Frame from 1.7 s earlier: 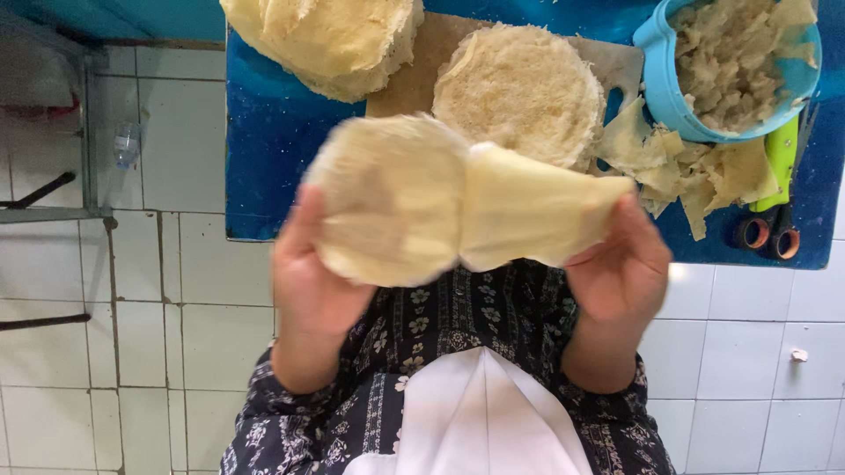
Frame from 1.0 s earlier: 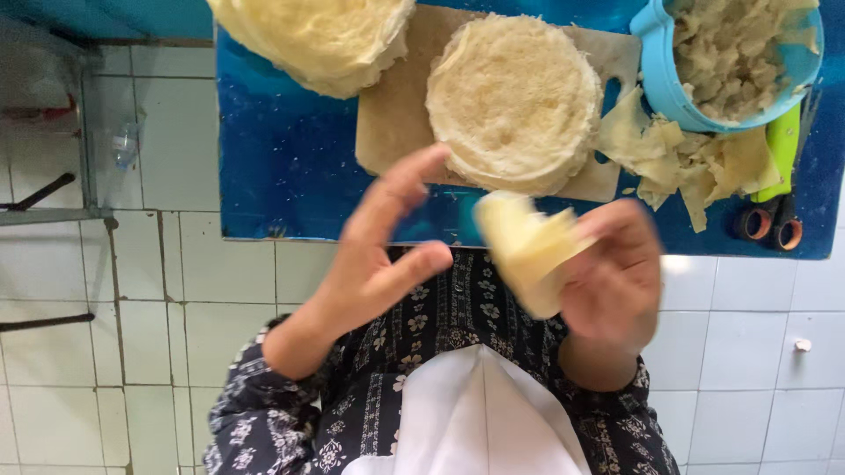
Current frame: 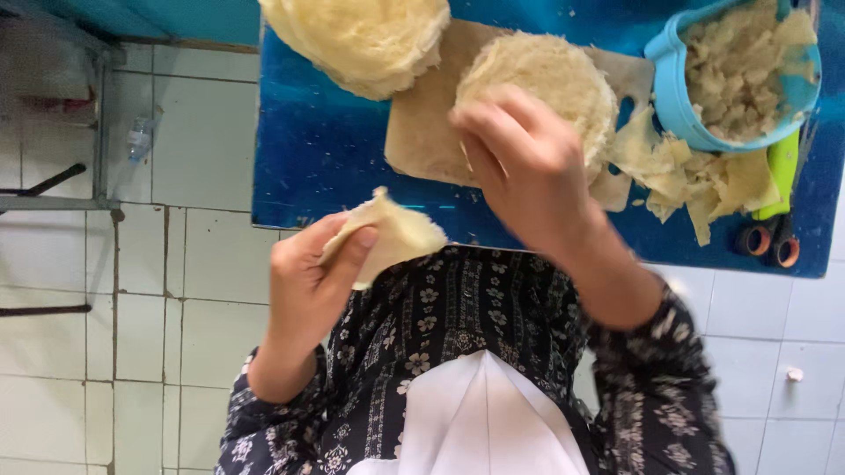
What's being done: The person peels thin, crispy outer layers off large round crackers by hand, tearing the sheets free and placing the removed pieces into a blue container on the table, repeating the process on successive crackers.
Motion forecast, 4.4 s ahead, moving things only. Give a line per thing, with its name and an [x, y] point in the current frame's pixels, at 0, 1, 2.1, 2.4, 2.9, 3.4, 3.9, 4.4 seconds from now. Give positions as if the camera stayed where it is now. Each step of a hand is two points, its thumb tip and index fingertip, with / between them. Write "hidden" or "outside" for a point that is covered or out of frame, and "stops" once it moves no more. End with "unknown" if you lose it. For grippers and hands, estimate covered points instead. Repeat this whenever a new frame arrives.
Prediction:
thin round yellowish wrapper sheet: [385, 237] outside [360, 47] stops
thin round pale wrapper sheet: hidden [356, 163] [473, 172] [472, 184] [461, 182] [490, 189] [462, 187] [484, 255]
left hand: [369, 232]/[371, 215] [346, 157]/[351, 135] [444, 220]/[453, 196] [426, 206]/[437, 198] [468, 240]/[461, 200] [497, 224]/[504, 207] [455, 233]/[457, 213] [463, 281]/[464, 258]
right hand: [470, 133]/[471, 127] outside [492, 235]/[494, 208] [508, 236]/[508, 221] [502, 232]/[497, 212] [605, 264]/[613, 248] [501, 247]/[510, 228] [506, 278]/[508, 253]

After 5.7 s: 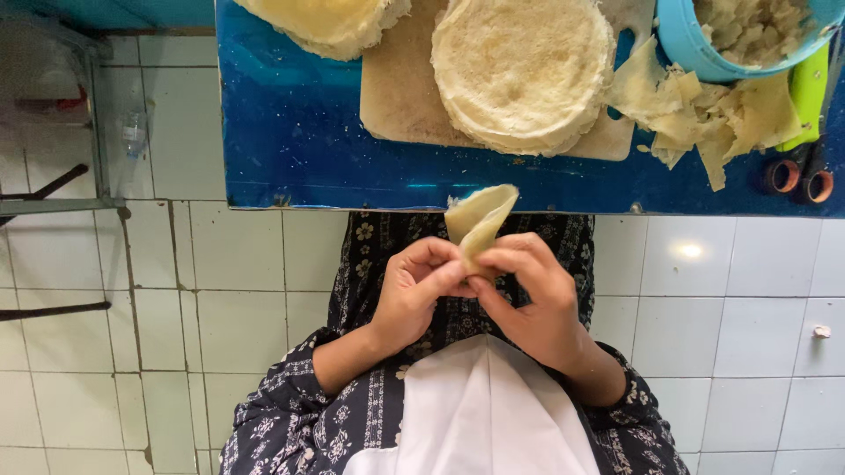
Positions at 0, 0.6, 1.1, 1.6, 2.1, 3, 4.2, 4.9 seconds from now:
thin round pale wrapper sheet: [478, 227] [455, 256] [464, 255] [465, 248] [468, 253] [465, 256] stops
left hand: [453, 263]/[462, 258] [440, 249]/[448, 242] [460, 284]/[456, 246] [433, 267]/[444, 262] [464, 289]/[463, 250] [464, 281]/[457, 274] [460, 287]/[458, 283] [459, 288]/[452, 287]
right hand: [476, 280]/[484, 256] [472, 289]/[471, 275] [504, 259]/[507, 235] [455, 288]/[466, 269] [461, 284]/[479, 261] [480, 271]/[475, 269] [475, 286]/[471, 284] [474, 292]/[470, 288]

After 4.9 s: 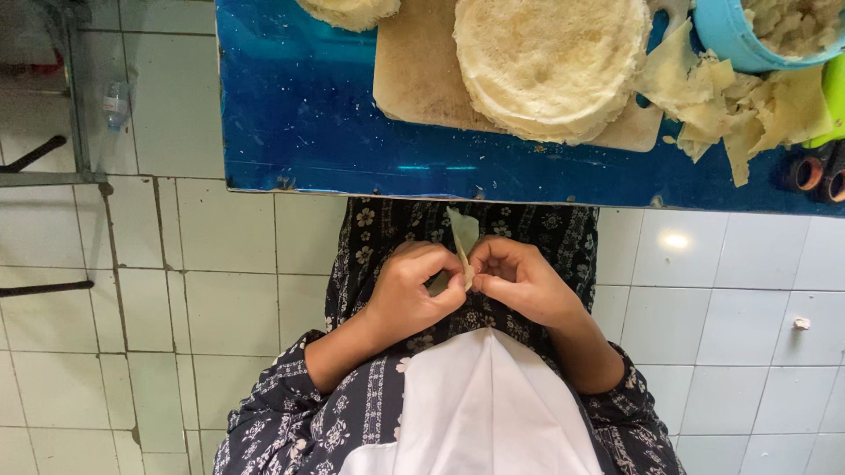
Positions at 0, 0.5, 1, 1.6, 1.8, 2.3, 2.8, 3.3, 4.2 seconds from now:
thin round pale wrapper sheet: [462, 243] [468, 260] [511, 238] [550, 39] [554, 35] [511, 50] [488, 58] [488, 58] [513, 64]
left hand: [461, 277]/[454, 275] [452, 239]/[449, 220] [457, 254]/[471, 237] [474, 44]/[481, 27] [476, 66]/[483, 25] [511, 138]/[510, 127] [498, 140]/[497, 131] [496, 144]/[499, 132] [471, 112]/[461, 73]
right hand: [475, 281]/[471, 276] [494, 262]/[491, 259] [607, 228]/[599, 220] [523, 147]/[536, 132] [513, 129]/[527, 119] [548, 124]/[539, 122] [523, 146]/[525, 142] [523, 140]/[519, 141] [560, 108]/[565, 100]

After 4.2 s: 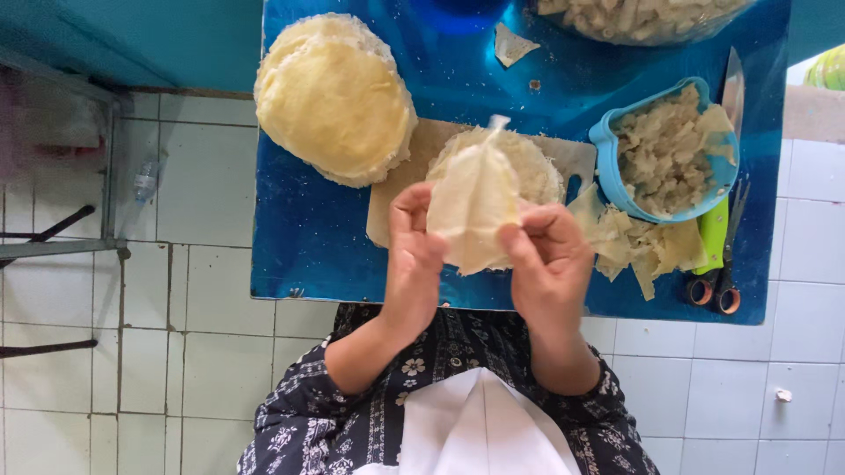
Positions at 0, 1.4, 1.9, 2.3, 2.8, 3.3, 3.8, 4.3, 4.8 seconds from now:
thin round pale wrapper sheet: [473, 201] [298, 251] [333, 98] stops
thin round pale wrapper sheet: [496, 198] [342, 97] hidden hidden hidden hidden hidden hidden hidden
thin round pale wrapper sheet: hidden [476, 193] [493, 194] [491, 196] [506, 170] [601, 86] [503, 196] [445, 225] [453, 223]
left hand: [442, 233]/[436, 201] [269, 227]/[289, 192] [318, 94]/[307, 6] [417, 256]/[426, 236] [454, 262]/[478, 232] [462, 261]/[484, 229] [440, 237]/[445, 190] [424, 244]/[442, 225] [446, 273]/[450, 259]
right hand: [511, 228]/[514, 223] [390, 64]/[397, 52] [474, 250]/[476, 243] [484, 242]/[489, 234] [537, 108]/[540, 104] outside [604, 119]/[611, 115] [478, 238]/[482, 224] [457, 276]/[465, 251]

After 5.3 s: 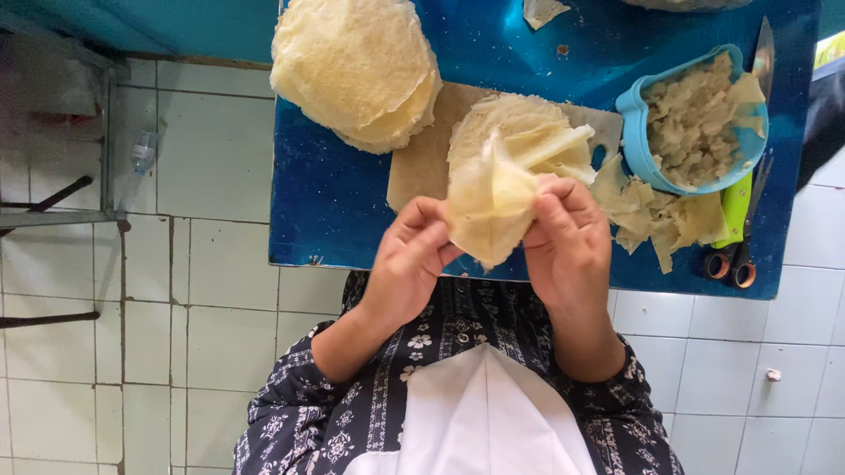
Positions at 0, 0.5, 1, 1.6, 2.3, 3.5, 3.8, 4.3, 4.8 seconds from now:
thin round pale wrapper sheet: [499, 206] [552, 163] [350, 53] hidden hidden hidden hidden hidden hidden
thin round pale wrapper sheet: [470, 208] [336, 197] [186, 30] [361, 50] [361, 50] [361, 50] hidden hidden hidden
thin round creased wrapper sheet: [539, 145] [539, 145] [539, 145] [531, 167] [524, 187] [396, 105] [395, 74] [361, 57] [355, 59]
left hand: [440, 226]/[448, 218] [246, 202]/[267, 177] [185, 35]/[186, 23] [449, 197]/[445, 184] [466, 175]/[470, 148] [369, 78]/[378, 25] [373, 54]/outside [329, 93]/[353, 65] [469, 209]/[467, 180]
right hand: [544, 201]/[532, 199] [648, 149]/[624, 121] [414, 156]/[383, 119] [506, 234]/[516, 214] [539, 187]/[537, 178] [401, 53]/[413, 45] [370, 25]/[397, 33] [443, 119]/[440, 97] [524, 194]/[522, 192]

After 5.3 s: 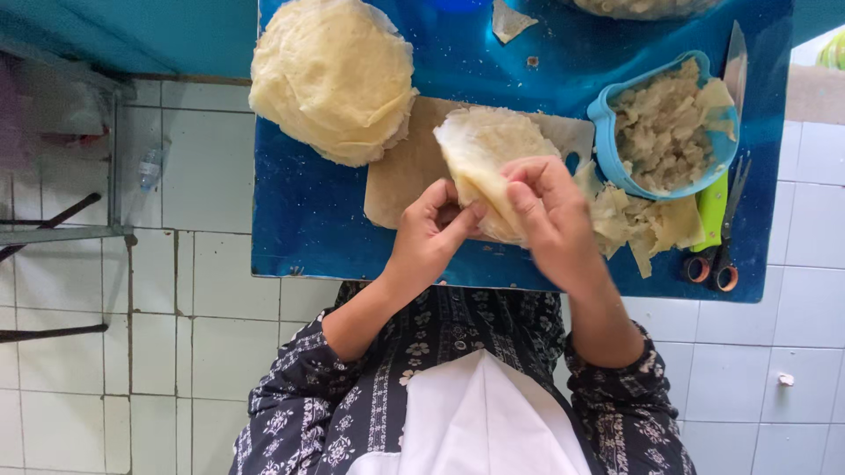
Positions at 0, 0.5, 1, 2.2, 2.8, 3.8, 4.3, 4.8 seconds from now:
thin round pale wrapper sheet: [486, 174] [455, 195] [400, 198] [392, 216] [282, 51] [348, 81] [348, 81] hidden
round layered wrapper sheets: [499, 169] [527, 164] [483, 139] stops
thin round pale wrapper sheet: hidden hidden hidden [455, 201] [582, 164] [432, 192] [272, 176] [338, 78]
thin round yellowish wrapper sheet: hidden hidden hidden hidden hidden [487, 186] [540, 192] [496, 188]
left hand: [478, 208]/[476, 205] [414, 223]/[414, 220] [389, 237]/[394, 214] [342, 221]/[351, 213] [332, 94]/[331, 71] [403, 196]/[411, 194] [183, 175]/[203, 147] [418, 189]/[408, 140]
right hand: [511, 189]/[510, 180] [584, 131]/[580, 133] [478, 207]/[489, 176] [503, 183]/[487, 171] [620, 187]/[614, 166] [523, 192]/[503, 172] [614, 193]/[595, 163] [524, 209]/[522, 206]

